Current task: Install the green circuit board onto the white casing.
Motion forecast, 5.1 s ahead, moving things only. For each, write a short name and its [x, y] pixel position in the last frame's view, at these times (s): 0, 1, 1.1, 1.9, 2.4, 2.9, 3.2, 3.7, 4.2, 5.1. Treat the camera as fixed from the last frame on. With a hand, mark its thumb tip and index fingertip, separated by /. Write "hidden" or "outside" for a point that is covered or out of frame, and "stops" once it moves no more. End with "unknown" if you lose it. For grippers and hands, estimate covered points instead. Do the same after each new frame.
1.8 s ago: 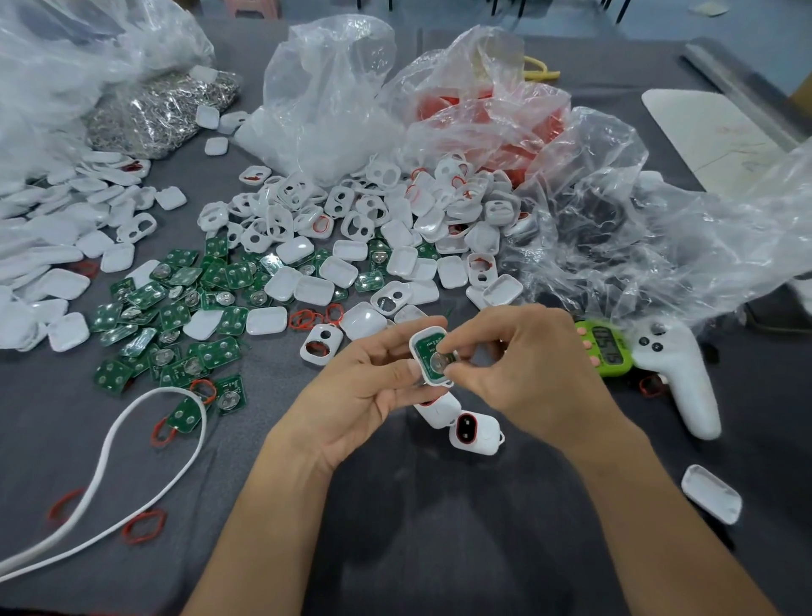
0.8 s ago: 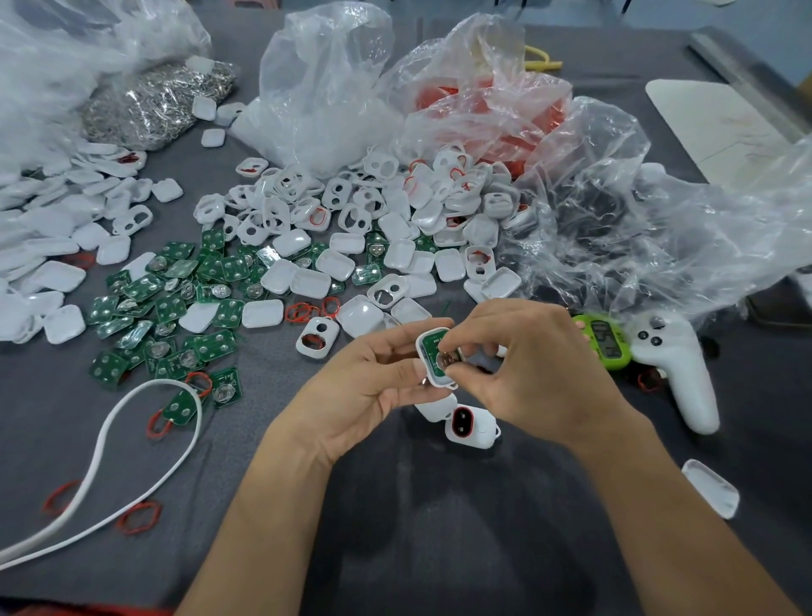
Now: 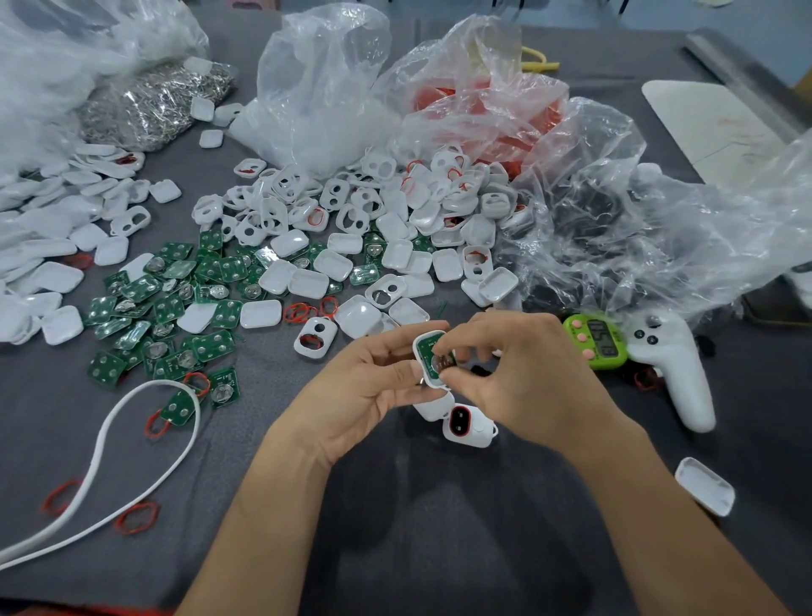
left hand: [430, 366]/[450, 329] [424, 358]/[442, 314] [425, 359]/[441, 314] [427, 359]/[444, 318] [427, 357]/[444, 316] [431, 358]/[447, 320] [431, 356]/[449, 319] [431, 360]/[447, 319] [423, 358]/[441, 329] [420, 377]/[450, 344]
right hand: [441, 370]/[433, 357] [437, 358]/[439, 340] [440, 358]/[441, 341] [442, 359]/[446, 346] [441, 360]/[444, 346] [443, 364]/[444, 355] [441, 366]/[443, 354] [440, 366]/[447, 361] [444, 360]/[435, 352] [437, 344]/[426, 337]

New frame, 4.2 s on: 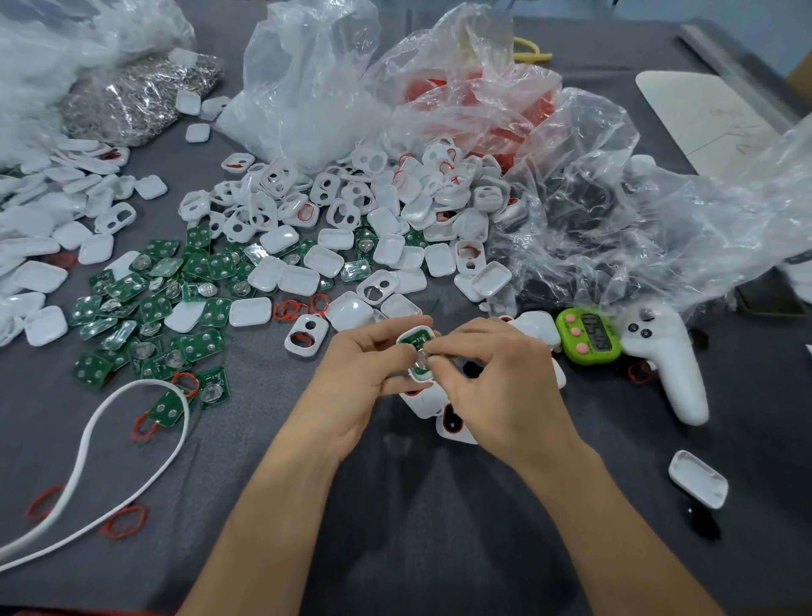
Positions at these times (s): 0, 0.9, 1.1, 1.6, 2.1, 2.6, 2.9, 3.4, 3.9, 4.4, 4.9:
white casing: [417, 353] [426, 370] [424, 365] [419, 360] [426, 369] [436, 372] [430, 358] [424, 351] stops
green circuit board: [419, 352] [426, 368] [423, 364] [419, 357] [426, 368] [436, 370] [430, 356] [425, 350] stops
left hand: [415, 355]/[432, 325] [412, 374]/[442, 340] [410, 369]/[439, 338] [409, 360]/[434, 336] [412, 368]/[436, 329] [416, 367]/[442, 330] [410, 356]/[428, 330] [408, 351]/[423, 324] stops
right hand: [436, 356]/[427, 349] [429, 340]/[417, 334] [426, 338]/[413, 334] [420, 369]/[409, 333] [437, 349]/[426, 327] [437, 349]/[431, 317] [439, 335]/[441, 328] [434, 366]/[430, 358] [430, 364]/[429, 363] [428, 363]/[425, 356] [426, 365]/[424, 357]

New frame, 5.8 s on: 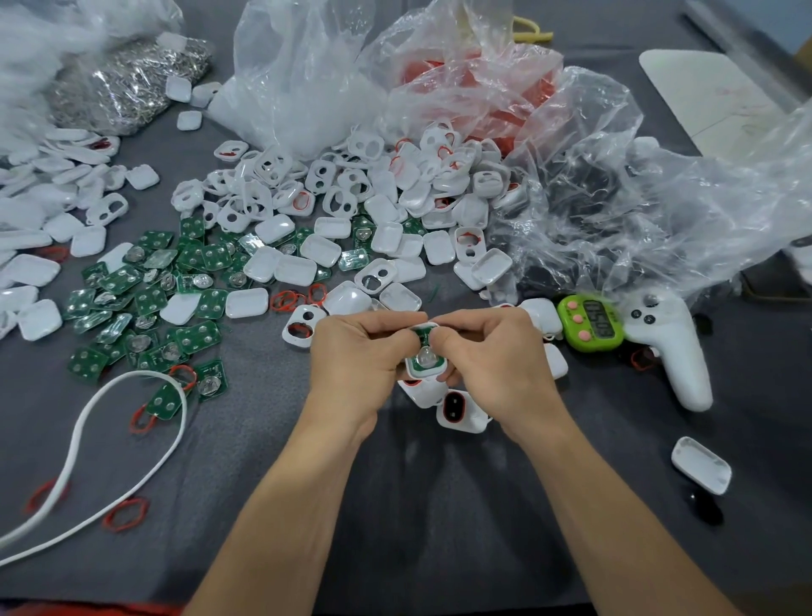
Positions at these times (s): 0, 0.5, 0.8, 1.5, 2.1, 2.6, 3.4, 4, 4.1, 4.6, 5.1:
white casing: [425, 351] [425, 345] [422, 343] [429, 351] [442, 361] [430, 356] [423, 341] [424, 343] [424, 343] [413, 332] [410, 339]
green circuit board: [426, 349] [426, 344] [422, 340] [430, 349] [442, 359] [431, 355] [426, 336] [426, 339] [427, 339] [413, 330] [412, 336]
left hand: [415, 344]/[432, 320] [410, 335]/[423, 319] [408, 334]/[421, 317] [416, 342]/[425, 321] [431, 348]/[446, 330] [423, 341]/[431, 324] [425, 325]/[423, 320] [423, 323]/[420, 320] [425, 323]/[420, 323] [402, 313]/[404, 309] [404, 322]/[404, 317]
right hand: [434, 332]/[419, 323] [431, 348]/[420, 326] [427, 345]/[418, 336] [439, 331]/[426, 324] [445, 340]/[441, 323] [435, 337]/[426, 325] [430, 352]/[416, 323] [425, 354]/[413, 321] [425, 352]/[414, 320] [439, 342]/[425, 320] [431, 341]/[415, 328]

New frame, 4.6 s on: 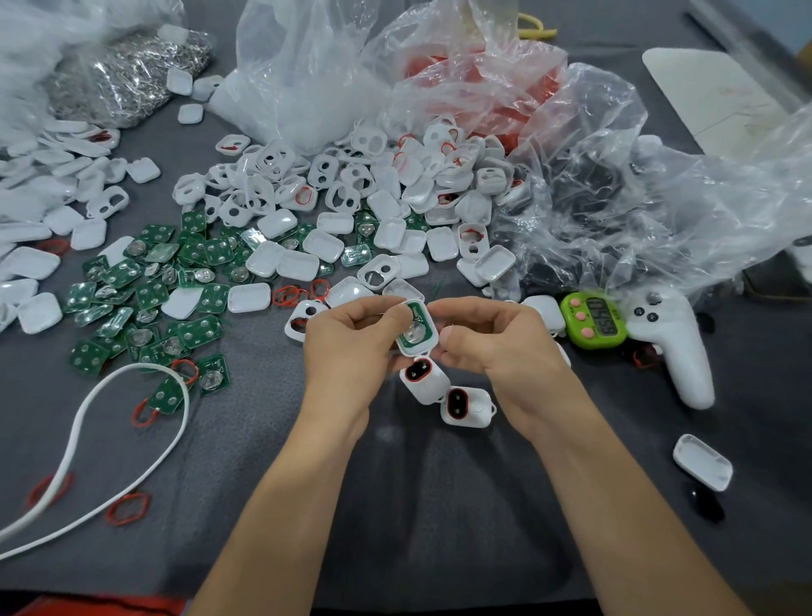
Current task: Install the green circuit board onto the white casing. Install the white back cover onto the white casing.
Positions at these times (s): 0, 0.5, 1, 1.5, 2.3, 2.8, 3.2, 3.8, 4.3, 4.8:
white casing: [416, 328] [414, 335] [418, 327] [409, 315] [386, 305] [416, 317] [423, 326] [417, 322] [415, 315] [419, 320]
green circuit board: [416, 326] [415, 333] [419, 326] [408, 313] [384, 303] [416, 314] [421, 323] [412, 321] hidden hidden
white back cover: [441, 244] [441, 244] [441, 244] [441, 244] [448, 233] [460, 307] [436, 307] [433, 301] [422, 307] [419, 316]
left hand: [406, 309]/[407, 305] [407, 318]/[408, 313] [408, 312]/[418, 301] [402, 323]/[418, 291] [379, 308]/[392, 273] [412, 319]/[427, 284] [415, 317]/[433, 292] [421, 347]/[415, 295] [432, 343]/[411, 293] [429, 349]/[418, 299]
right hand: [443, 339]/[429, 316] [434, 337]/[420, 324] [438, 333]/[428, 322] [461, 305]/[455, 298] [445, 234]/[439, 219] [459, 306]/[445, 288] [452, 288]/[434, 283] [448, 290]/[445, 280] [421, 321]/[429, 283] [420, 305]/[434, 302]

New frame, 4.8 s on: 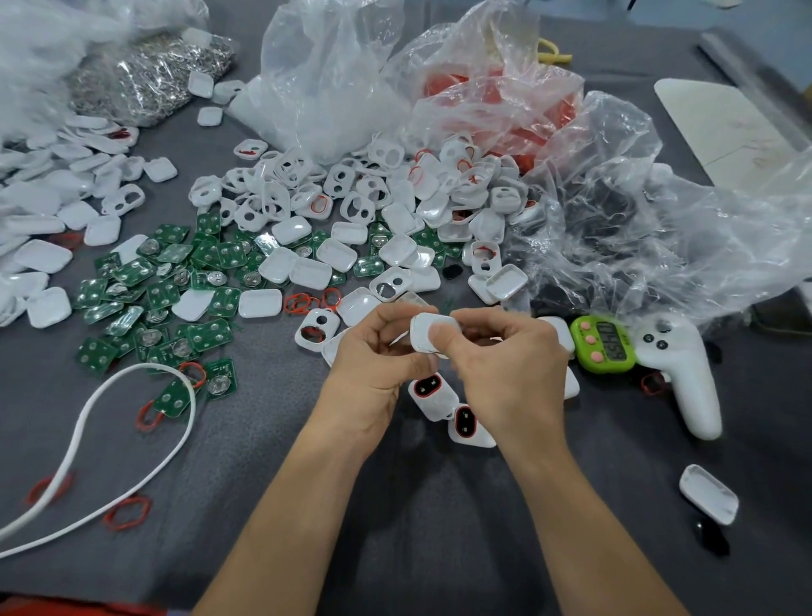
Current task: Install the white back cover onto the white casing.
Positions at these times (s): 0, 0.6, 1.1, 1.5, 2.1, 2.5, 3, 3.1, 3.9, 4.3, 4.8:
white casing: [433, 337] [440, 338] [454, 347] [461, 349] [458, 341] [455, 338] [458, 346] [454, 346] [442, 354] [459, 345] [453, 327]
white back cover: [434, 333] [442, 335] [455, 344] [462, 347] [458, 339] [456, 335] [459, 343] [455, 343] [443, 352] [461, 344] [456, 326]
left hand: [440, 366]/[433, 315] [434, 345]/[438, 317] [431, 348]/[439, 321] [441, 340]/[451, 322] [442, 333]/[441, 318] [458, 334]/[427, 369] [452, 340]/[427, 392] [444, 339]/[424, 385] [442, 339]/[386, 382] [462, 356]/[464, 314] [450, 332]/[442, 308]
right hand: [434, 322]/[449, 320] [434, 336]/[432, 327] [445, 346]/[458, 340] [451, 342]/[464, 342] [443, 368]/[454, 338] [444, 364]/[450, 351] [454, 366]/[445, 356] [454, 357]/[438, 351] [455, 343]/[434, 351] [463, 344]/[447, 352] [467, 345]/[458, 315]

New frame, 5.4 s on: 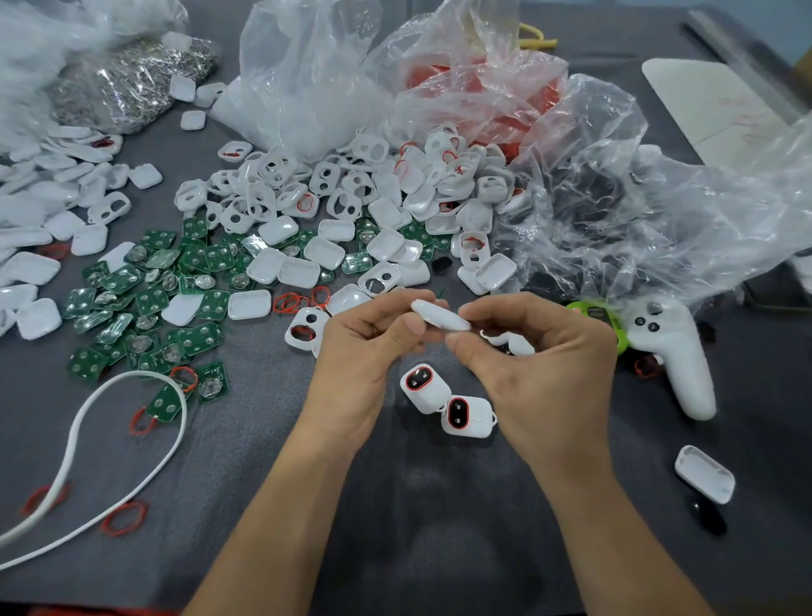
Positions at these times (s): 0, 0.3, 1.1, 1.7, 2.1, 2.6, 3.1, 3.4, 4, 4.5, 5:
white casing: [440, 316] [437, 320] [447, 350] [435, 345] [436, 343] [444, 343] [437, 336] [469, 370] [469, 385] stops
white back cover: [324, 251] [324, 251] [324, 251] [324, 251] [324, 251] [324, 251] [324, 251] [324, 251] [324, 251] [307, 244] [360, 246]
left hand: [428, 319]/[430, 299] [428, 312]/[433, 300] [433, 338]/[446, 310] [445, 336]/[442, 319] [443, 345]/[448, 326] [438, 338]/[449, 317] [420, 336]/[433, 314] [398, 349]/[410, 329] [373, 340]/[383, 326] [270, 307]/[268, 275] [294, 285]/[294, 256]
right hand: [447, 329]/[461, 307] [445, 331]/[461, 318] [452, 344]/[444, 344] [440, 359]/[426, 339] [440, 359]/[427, 340] [450, 361]/[434, 339] [443, 356]/[429, 334] [488, 377]/[474, 360] [447, 312]/[419, 302] [324, 254]/[298, 231] [366, 250]/[362, 256]

